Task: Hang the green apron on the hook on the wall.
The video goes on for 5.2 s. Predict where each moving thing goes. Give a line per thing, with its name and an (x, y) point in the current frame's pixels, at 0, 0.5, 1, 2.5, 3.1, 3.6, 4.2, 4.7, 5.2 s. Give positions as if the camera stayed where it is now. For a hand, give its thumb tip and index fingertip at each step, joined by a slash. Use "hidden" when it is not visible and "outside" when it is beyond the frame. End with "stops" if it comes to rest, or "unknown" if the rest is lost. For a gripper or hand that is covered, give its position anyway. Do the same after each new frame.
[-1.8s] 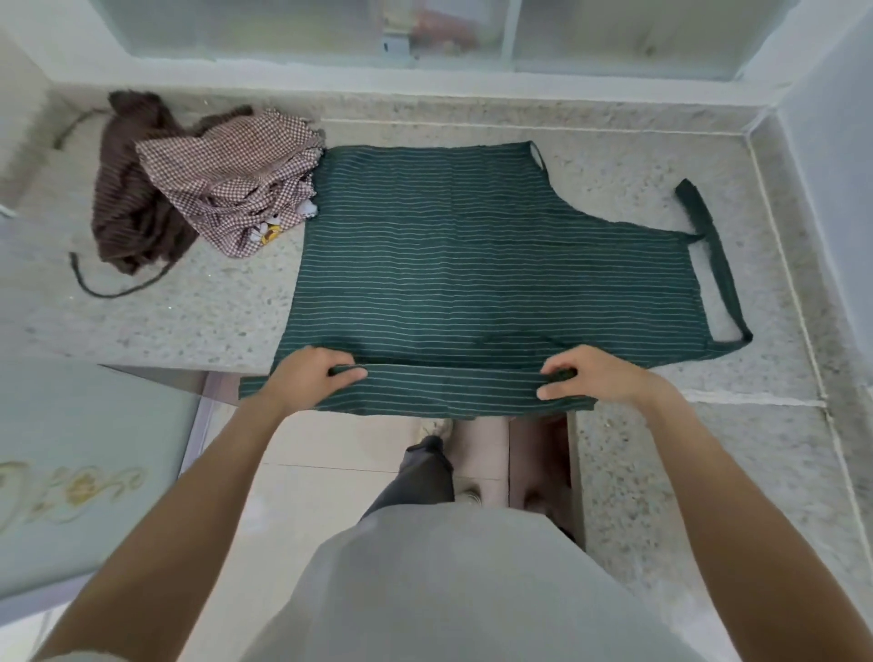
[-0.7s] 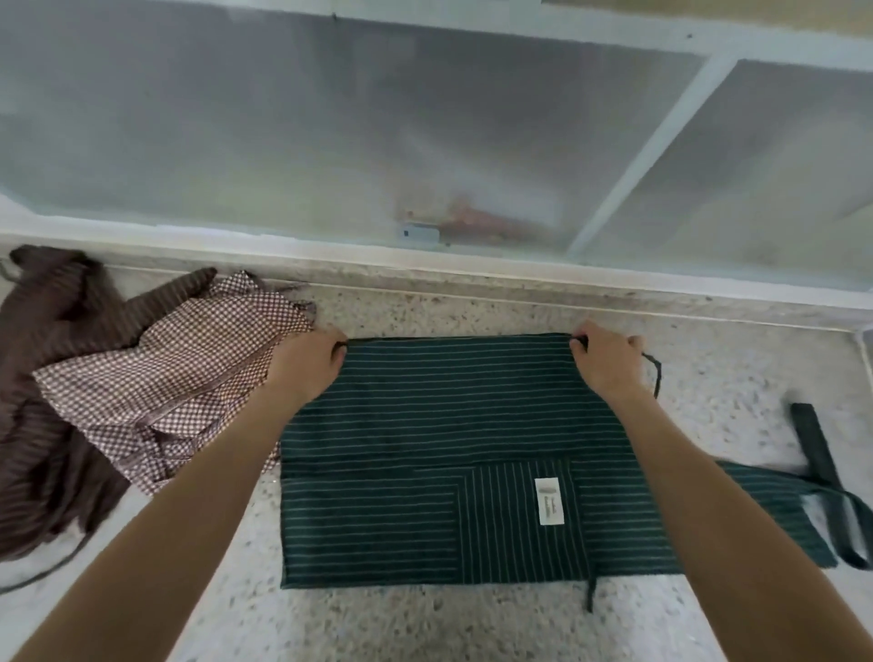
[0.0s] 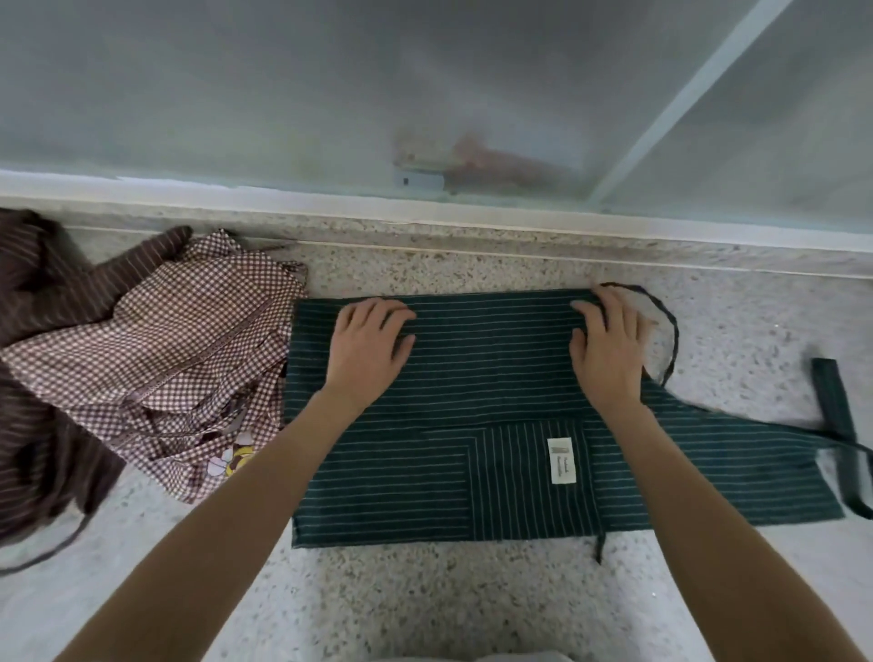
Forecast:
green striped apron: (507, 423) (540, 452) (556, 447) (562, 448) (564, 447) (562, 446) (564, 449) (566, 452) (561, 462)
left hand: (412, 334)/(407, 313) (496, 424)/(491, 357) (536, 450)/(537, 392) (605, 443)/(610, 365) (603, 442)/(609, 364) (604, 442)/(609, 364) (604, 441)/(609, 364) (632, 457)/(648, 403) (645, 532)/(658, 476)
right hand: (582, 329)/(583, 303) (615, 453)/(633, 431) (676, 443)/(678, 440) (679, 358)/(678, 361) (721, 319)/(725, 330) (735, 334)/(749, 355) (812, 323)/(802, 325) (755, 444)/(758, 422) (768, 561)/(800, 537)

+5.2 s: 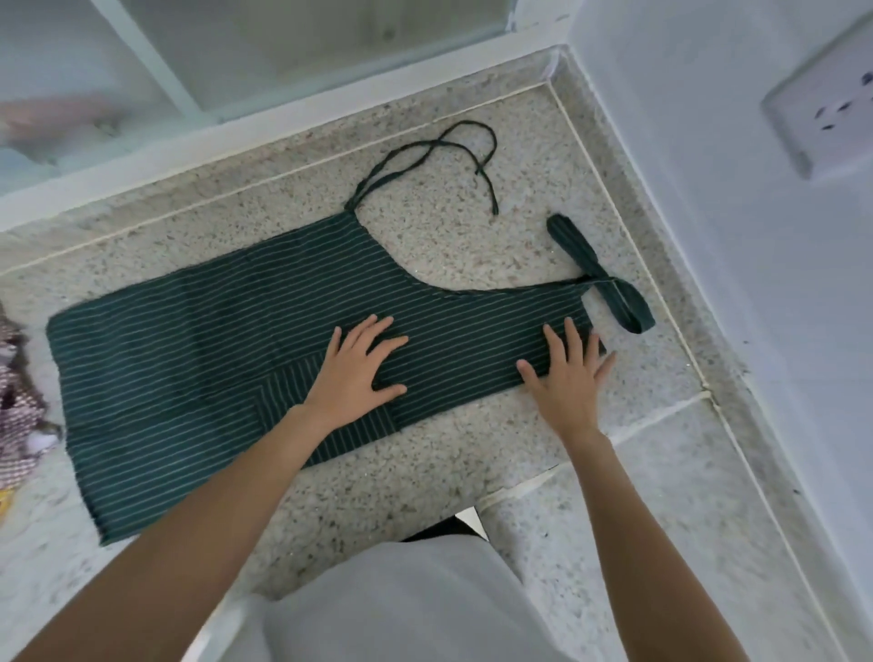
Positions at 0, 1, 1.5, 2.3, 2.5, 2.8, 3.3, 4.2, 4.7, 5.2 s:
green striped apron: (307, 362) (302, 413) (311, 367) (321, 364) (313, 377) (316, 375) (338, 381) (325, 393) (406, 362) (405, 354)
left hand: (407, 385)/(406, 334) (165, 472)/(168, 465) (148, 385)/(156, 379) (320, 407)/(308, 348) (293, 425)/(289, 365) (301, 420)/(286, 366) (167, 485)/(145, 456) (198, 401)/(201, 382) (400, 409)/(395, 378) (312, 447)/(278, 421)
right hand: (520, 358)/(545, 327) (323, 401)/(342, 395) (312, 292)/(321, 286) (377, 360)/(385, 335) (413, 383)/(414, 343) (422, 359)/(428, 329) (289, 445)/(278, 415) (362, 419)/(340, 396) (445, 374)/(452, 357) (404, 366)/(428, 342)

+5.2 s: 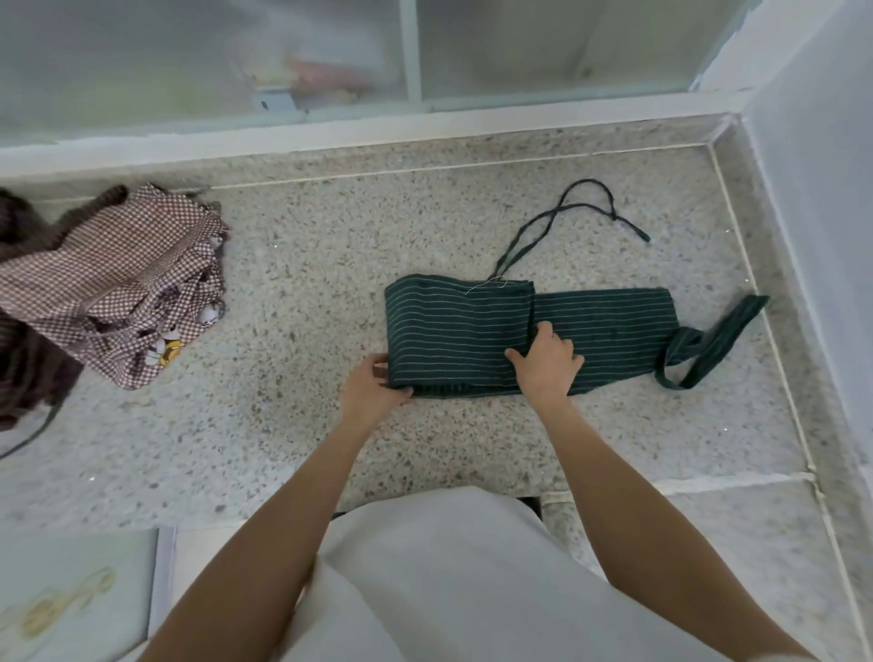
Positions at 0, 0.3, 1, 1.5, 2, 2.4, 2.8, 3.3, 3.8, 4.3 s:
green striped apron: (516, 336) (520, 313) (555, 330) (480, 304) (479, 303) (519, 323) (527, 329) (555, 304) (559, 316) (559, 316)
left hand: (414, 387)/(391, 358) (418, 331)/(387, 303) (447, 354)/(445, 311) (360, 340)/(377, 309) (411, 280)/(413, 247) (423, 342)/(433, 322) (413, 371)/(426, 363) (505, 304)/(510, 303) (540, 254)/(540, 253) (514, 370)/(531, 319)
right hand: (509, 348)/(536, 334) (504, 314)/(528, 318) (627, 357)/(639, 371) (578, 321)/(592, 326) (491, 341)/(498, 317) (570, 338)/(564, 309) (560, 378)/(555, 353) (567, 361)/(572, 356) (607, 357)/(606, 364) (580, 395)/(591, 347)

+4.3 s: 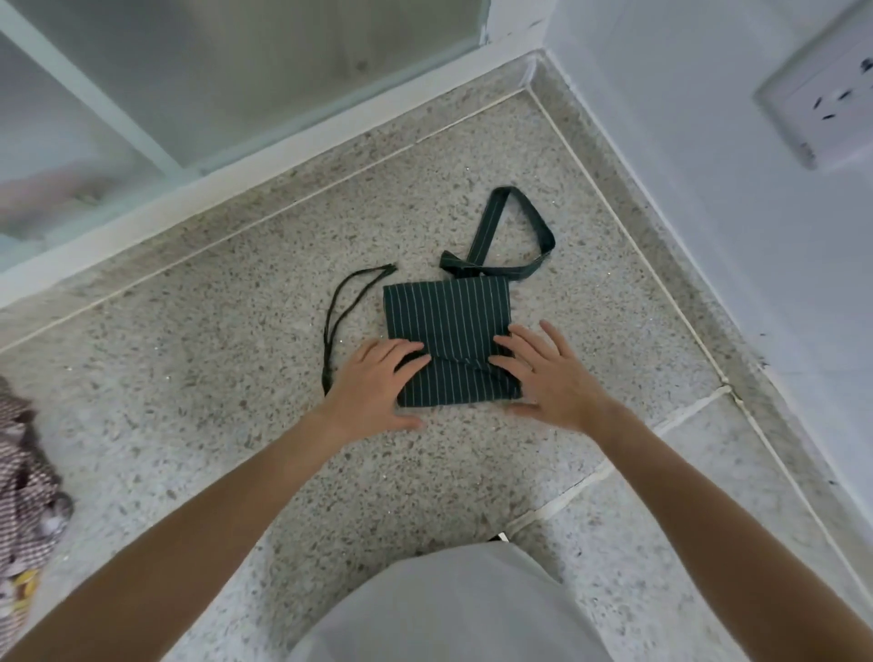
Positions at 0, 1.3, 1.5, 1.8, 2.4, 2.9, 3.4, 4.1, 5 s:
green striped apron: (452, 341) (399, 385) (402, 386) (401, 385) (398, 389) (405, 384) (416, 424) (486, 369) (538, 584)
left hand: (428, 423)/(425, 356) (430, 427)/(410, 366) (431, 426)/(411, 363) (430, 423)/(409, 361) (407, 413)/(388, 370) (404, 417)/(382, 356) (408, 456)/(397, 402) (390, 428)/(409, 441) (434, 633)/(456, 627)
right hand: (504, 412)/(495, 358) (439, 439)/(445, 424) (456, 391)/(456, 350) (495, 380)/(511, 386) (424, 394)/(422, 369) (418, 422)/(417, 357) (432, 453)/(429, 399) (488, 385)/(483, 381) (539, 629)/(547, 587)

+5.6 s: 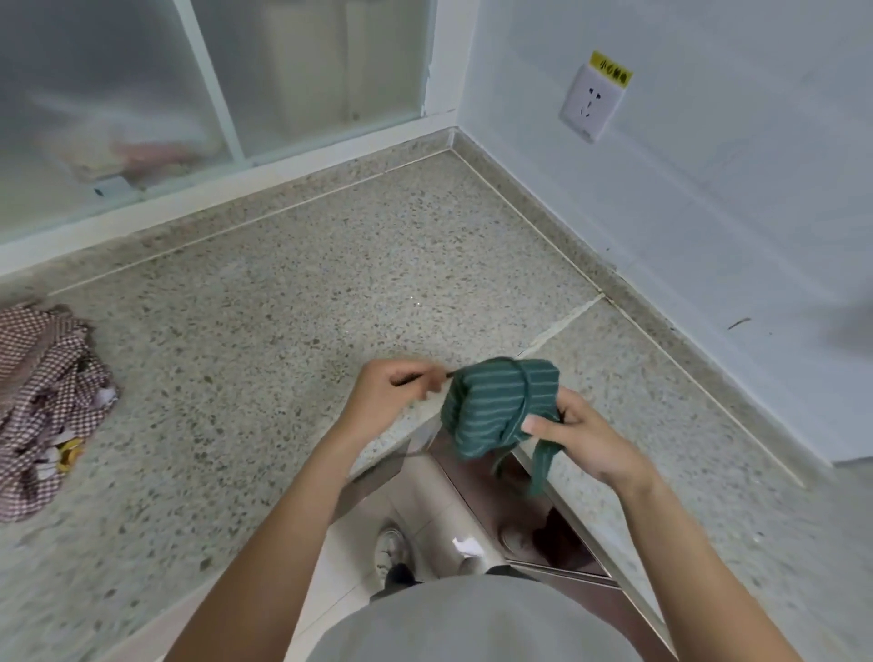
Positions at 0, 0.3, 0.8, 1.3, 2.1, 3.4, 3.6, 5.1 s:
green striped apron: (499, 404) (539, 361) (646, 410) (587, 402) (506, 347) (545, 364) (552, 369) (543, 396)
left hand: (440, 378)/(448, 368) (493, 410)/(509, 405) (555, 437)/(557, 467) (559, 404)/(559, 401) (487, 361)/(485, 354) (515, 392)/(506, 377) (512, 390)/(508, 388) (520, 390)/(520, 393)
right hand: (513, 422)/(497, 394) (565, 377)/(536, 352) (695, 435)/(647, 388) (587, 412)/(593, 393) (507, 357)/(518, 339) (531, 397)/(525, 378) (551, 401)/(534, 385) (525, 387)/(529, 386)

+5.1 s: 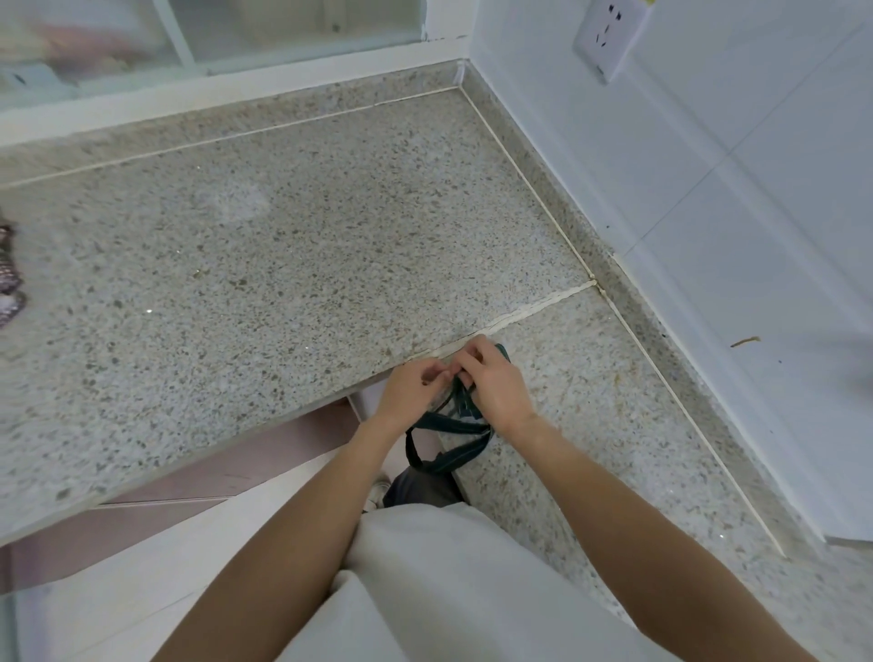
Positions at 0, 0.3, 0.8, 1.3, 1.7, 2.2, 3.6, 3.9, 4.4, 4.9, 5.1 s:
green striped apron: (475, 386) (475, 389) (473, 384) (477, 385) (481, 381) (482, 385) outside outside outside outside outside
left hand: (450, 375)/(451, 378) (459, 388)/(452, 379) (437, 368)/(438, 367) (427, 387)/(421, 386) (423, 376)/(421, 375) (474, 471)/(472, 438) outside unknown
right hand: (453, 372)/(461, 372) (467, 372)/(458, 372) (486, 387)/(464, 373) (506, 377)/(497, 375) (508, 373)/(506, 360) (502, 451)/(493, 432) outside outside unknown

